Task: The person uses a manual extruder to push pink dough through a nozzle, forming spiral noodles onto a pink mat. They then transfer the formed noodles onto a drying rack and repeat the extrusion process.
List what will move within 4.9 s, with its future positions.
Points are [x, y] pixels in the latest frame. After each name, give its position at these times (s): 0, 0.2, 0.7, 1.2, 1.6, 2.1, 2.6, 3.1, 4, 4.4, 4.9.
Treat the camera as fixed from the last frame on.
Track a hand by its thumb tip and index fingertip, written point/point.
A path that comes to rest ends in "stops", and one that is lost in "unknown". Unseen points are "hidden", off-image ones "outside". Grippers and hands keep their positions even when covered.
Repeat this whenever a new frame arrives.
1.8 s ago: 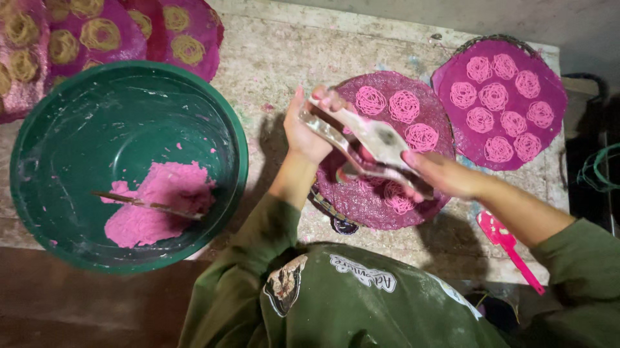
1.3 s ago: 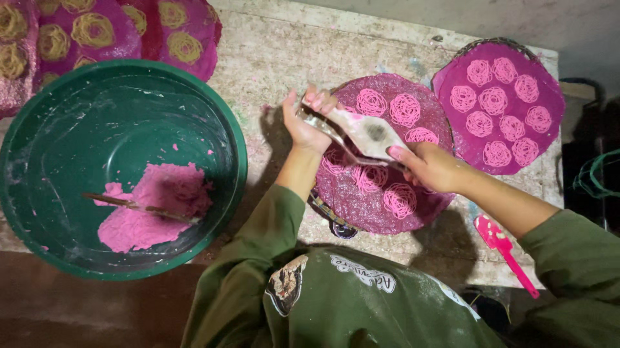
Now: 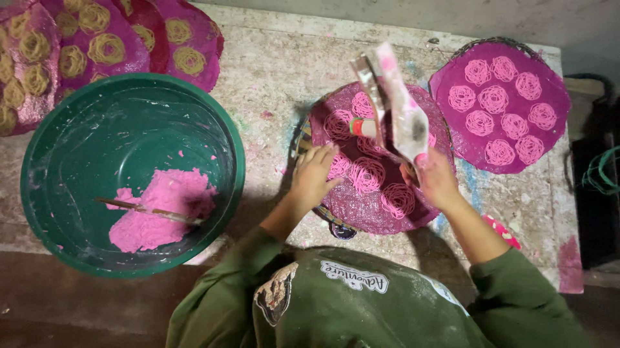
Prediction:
metal hand extruder: [399, 118] [420, 122] [399, 136] [342, 135] [346, 129] [351, 123] [363, 115] [419, 138] [459, 160] [488, 168] [472, 208]
left hand: [340, 177]/[335, 147] [331, 168]/[335, 154] [248, 161]/[244, 133] [270, 92]/[291, 110] [274, 90]/[295, 107] [281, 81]/[302, 94] [309, 128]/[317, 123] [310, 169]/[311, 159] [305, 163]/[316, 145] [305, 158]/[309, 140] [289, 203]/[285, 185]
right hand: [423, 154]/[405, 162] [444, 167]/[413, 170] [432, 159]/[410, 189] [371, 148]/[378, 153] [375, 141]/[381, 146] [380, 136]/[388, 141] [387, 136]/[388, 145] [436, 179]/[411, 174] [469, 204]/[437, 197] [483, 214]/[459, 202] [462, 232]/[487, 242]

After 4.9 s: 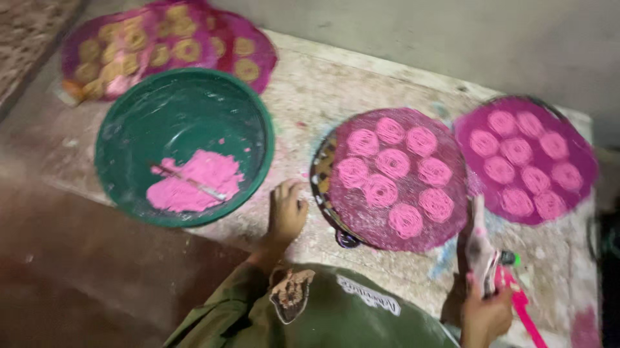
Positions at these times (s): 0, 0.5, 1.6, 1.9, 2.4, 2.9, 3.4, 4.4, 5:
metal hand extruder: [481, 251] [460, 253] hidden hidden hidden hidden hidden hidden hidden
small green-rimmed nozzle cup: [70, 93] [70, 93] [60, 91] [93, 102] [80, 120] stops
round pink mat: [107, 56] [107, 56] [107, 56] [107, 56] [107, 56] [102, 46] [101, 46] outside outside
yellow noodle nest: hidden hidden [133, 24] [133, 24] [133, 24] [122, 20] [117, 17] outside [8, 26]
yellow noodle nest: hidden hidden [114, 32] [114, 32] [114, 32] [104, 28] [99, 26] outside outside
left hand: [302, 202]/[303, 185] [280, 243]/[287, 232] [24, 240]/[31, 228] outside outside outside outside outside outside
right hand: [467, 274]/[493, 290] [444, 249]/[468, 248] [66, 108]/[72, 80] [106, 96]/[108, 92] [51, 75]/[68, 58] [78, 61]/[93, 55] [76, 54]/[88, 42] outside [6, 28]/[11, 26]

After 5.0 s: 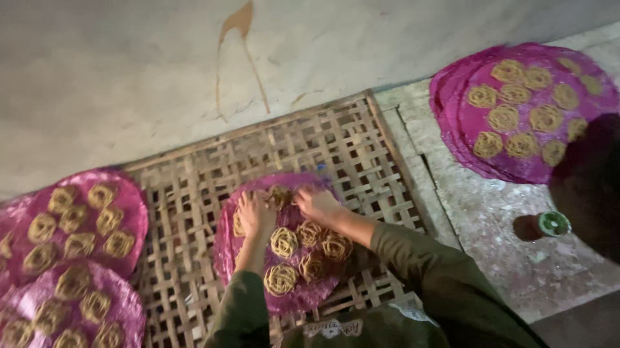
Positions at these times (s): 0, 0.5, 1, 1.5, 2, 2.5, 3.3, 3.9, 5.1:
round pink mat: [286, 244] [286, 244] [286, 244] [286, 244] [286, 244] [286, 244] [303, 232] [308, 233] [308, 233]
yellow noodle nest: [303, 197] [353, 109] [359, 107] stops
yellow noodle nest: [279, 197] [277, 198] [294, 186] [365, 124] stops
yellow noodle nest: [310, 233] [310, 233] [310, 233] [314, 230] [328, 216] [373, 143] stops
yellow noodle nest: [240, 222] [240, 222] [240, 222] [240, 222] [240, 222] [240, 222] [348, 180] [384, 163] [384, 163]
yellow noodle nest: [284, 242] [284, 242] [284, 242] [284, 242] [284, 242] [284, 242] [296, 238] [303, 236] [393, 183]
yellow noodle nest: [336, 246] [336, 246] [336, 246] [336, 246] [336, 246] [336, 246] [336, 246] [336, 246] [383, 271]
left hand: [275, 193]/[259, 181] [276, 188]/[267, 185] [302, 183]/[300, 179] [314, 234]/[303, 214] [339, 221]/[334, 216] [249, 222]/[223, 224] [327, 219]/[315, 204] [300, 239]/[291, 232] [381, 270]/[373, 256]
right hand: [298, 202]/[298, 197] [349, 99]/[356, 90] [316, 155]/[312, 171] [362, 116]/[365, 106] [341, 202]/[335, 209] [376, 131]/[371, 118] [352, 178]/[348, 172] [367, 198]/[369, 185] [389, 257]/[377, 260]

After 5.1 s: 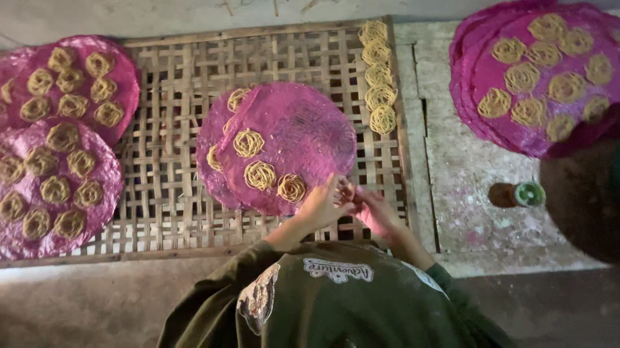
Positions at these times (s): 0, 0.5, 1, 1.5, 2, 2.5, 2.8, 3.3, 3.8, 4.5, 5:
round pink mat: [287, 148] [287, 148] [287, 148] [287, 148] [290, 153] [297, 154] [316, 169] [216, 147] [135, 150] [141, 150] [141, 150]
yellow noodle nest: [344, 193] [381, 143] stops
yellow noodle nest: [292, 187] [295, 188] [323, 193] [386, 165] stops
yellow noodle nest: [260, 175] [260, 175] [260, 175] [264, 176] [316, 192] [383, 187] stops
yellow noodle nest: [248, 143] [248, 143] [248, 143] [248, 143] [248, 143] [248, 143] [299, 167] [374, 203] [384, 210] stops
yellow noodle nest: hidden hidden hidden hidden hidden hidden hidden hidden [278, 176] [306, 202] [394, 227]
left hand: [346, 196]/[342, 183] [288, 192]/[288, 176] [325, 199]/[328, 191] [263, 179]/[253, 167] [292, 189]/[286, 172] [247, 146]/[241, 139] [287, 170]/[290, 167] [140, 147]/[152, 143] [198, 159]/[193, 146] [309, 209]/[310, 193] [286, 192]/[288, 183]
right hand: [358, 189]/[346, 190] [388, 134]/[392, 125] [336, 191]/[327, 191] [389, 154]/[396, 146] [319, 186]/[311, 188] [389, 187]/[406, 170] [301, 178]/[305, 162] [389, 204]/[389, 192] [352, 188]/[361, 177] [316, 203]/[312, 194] [399, 226]/[414, 217]

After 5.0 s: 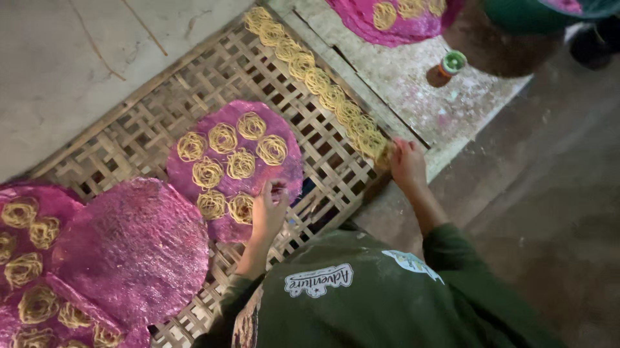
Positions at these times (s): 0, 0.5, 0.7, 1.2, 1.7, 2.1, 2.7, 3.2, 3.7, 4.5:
yellow noodle nest: [271, 150] [267, 151] [268, 152] [236, 35] stops
yellow noodle nest: [223, 138] [223, 138] [223, 138] [223, 138] [229, 142] [246, 117] [253, 48] stops
yellow noodle nest: [191, 146] [191, 146] [191, 146] [191, 146] [191, 146] [191, 146] [197, 144] [262, 73] [270, 64] [270, 64]
yellow noodle nest: [251, 126] [251, 126] [251, 126] [251, 126] [251, 126] [251, 126] [251, 126] [251, 126] [261, 128] [279, 80]
left hand: [287, 192]/[283, 184] [231, 156]/[222, 152] [221, 160]/[206, 149] [222, 140]/[202, 126] [224, 142]/[211, 134] [235, 126]/[224, 118] [200, 148]/[196, 150] [256, 135]/[235, 121] [260, 132]/[253, 131] [210, 181]/[206, 180]
right hand: [389, 152]/[395, 137] [273, 170]/[268, 166] [274, 165]/[272, 157] [223, 23]/[220, 15] [226, 46]/[222, 32] [245, 111]/[241, 117] [253, 44]/[241, 22] [258, 69]/[253, 62] [270, 112]/[268, 110] [280, 83]/[272, 66]

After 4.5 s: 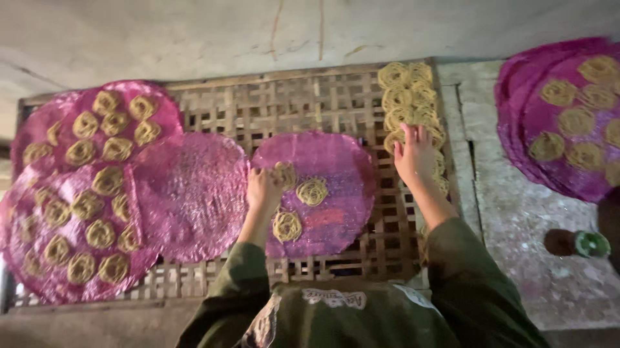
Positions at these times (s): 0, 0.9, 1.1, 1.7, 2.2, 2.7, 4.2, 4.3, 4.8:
round pink mat: [313, 193] [313, 193] [313, 193] [313, 193] [327, 202] [321, 205] [315, 207] stops
yellow noodle nest: [283, 176] [403, 164] stops
yellow noodle nest: [312, 191] [317, 190] [328, 192] [405, 186] stops
yellow noodle nest: [266, 203] [266, 203] [266, 203] [271, 201] [324, 227] [400, 217] [410, 213] stops
yellow noodle nest: [287, 226] [287, 226] [287, 226] [287, 226] [287, 226] [287, 226] [328, 253] [327, 241] [403, 242]
left hand: [279, 177]/[277, 174] [310, 192]/[302, 183] [333, 200]/[326, 192] [263, 203]/[259, 188] [321, 239]/[311, 225] [293, 246]/[290, 226] [331, 250]/[331, 234] [333, 247]/[332, 230] [286, 258]/[288, 242]
right hand: [396, 142]/[400, 125] [400, 163]/[411, 149] [351, 198]/[346, 193] [407, 186]/[418, 168] [330, 226]/[321, 222] [409, 212]/[408, 205] [347, 256]/[346, 259] [347, 257]/[337, 265] [406, 228]/[418, 213]

